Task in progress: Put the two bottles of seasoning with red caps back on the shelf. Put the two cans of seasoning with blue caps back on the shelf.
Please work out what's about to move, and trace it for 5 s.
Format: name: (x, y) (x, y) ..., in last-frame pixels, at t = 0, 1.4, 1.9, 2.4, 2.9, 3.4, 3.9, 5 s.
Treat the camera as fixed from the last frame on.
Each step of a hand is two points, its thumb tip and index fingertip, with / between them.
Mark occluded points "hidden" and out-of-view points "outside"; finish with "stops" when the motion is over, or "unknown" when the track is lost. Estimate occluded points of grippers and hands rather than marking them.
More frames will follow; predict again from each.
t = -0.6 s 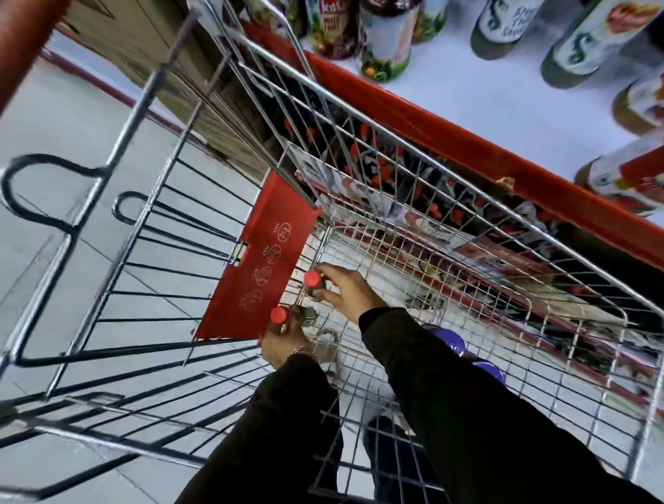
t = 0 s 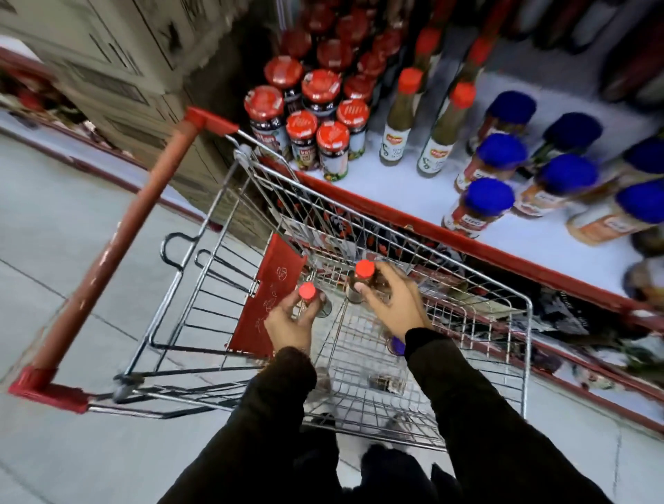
green sauce bottle with red cap: (306, 301) (381, 165) (374, 164) stops
green sauce bottle with red cap: (360, 283) (425, 180) (418, 178) stops
dark seasoning jar with blue cap: (396, 345) (396, 345) (396, 345) (396, 345) (403, 346) (429, 342) (516, 293) (556, 236)
orange-label seasoning jar with blue cap: (433, 363) (433, 363) (433, 363) (433, 363) (436, 363) (477, 360) (606, 311) (620, 260)
left hand: (326, 297)/(310, 291) (397, 153)/(380, 133) (407, 289)/(397, 256) (402, 362)/(399, 329) (406, 360)/(399, 337) (440, 364)/(421, 330) (523, 318)/(500, 277) (549, 259)/(526, 227)
right hand: (358, 285)/(367, 263) (429, 181)/(452, 159) (436, 296)/(455, 269) (443, 391)/(452, 361) (433, 381)/(440, 357) (462, 371)/(482, 352) (594, 331)/(628, 308) (634, 281)/outside

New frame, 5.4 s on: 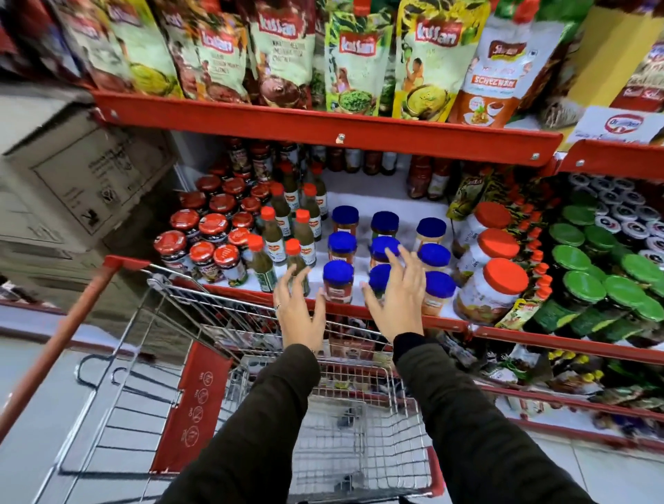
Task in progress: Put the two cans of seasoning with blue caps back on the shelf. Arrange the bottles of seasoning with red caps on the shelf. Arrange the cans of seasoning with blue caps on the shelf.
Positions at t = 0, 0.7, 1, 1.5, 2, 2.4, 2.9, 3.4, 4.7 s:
left hand: (319, 289)/(309, 271) (265, 260)/(263, 250) (266, 256)/(252, 251) (257, 261)/(253, 250) (264, 257)/(254, 246) (260, 262)/(251, 250) (277, 274)/(260, 260) (374, 272)/(382, 273) (418, 284)/(415, 288)
right hand: (366, 283)/(390, 254) (287, 260)/(296, 251) (292, 266)/(296, 245) (288, 268)/(295, 254) (283, 269)/(296, 253) (291, 269)/(299, 255) (338, 262)/(343, 251) (412, 259)/(394, 264) (472, 297)/(458, 296)

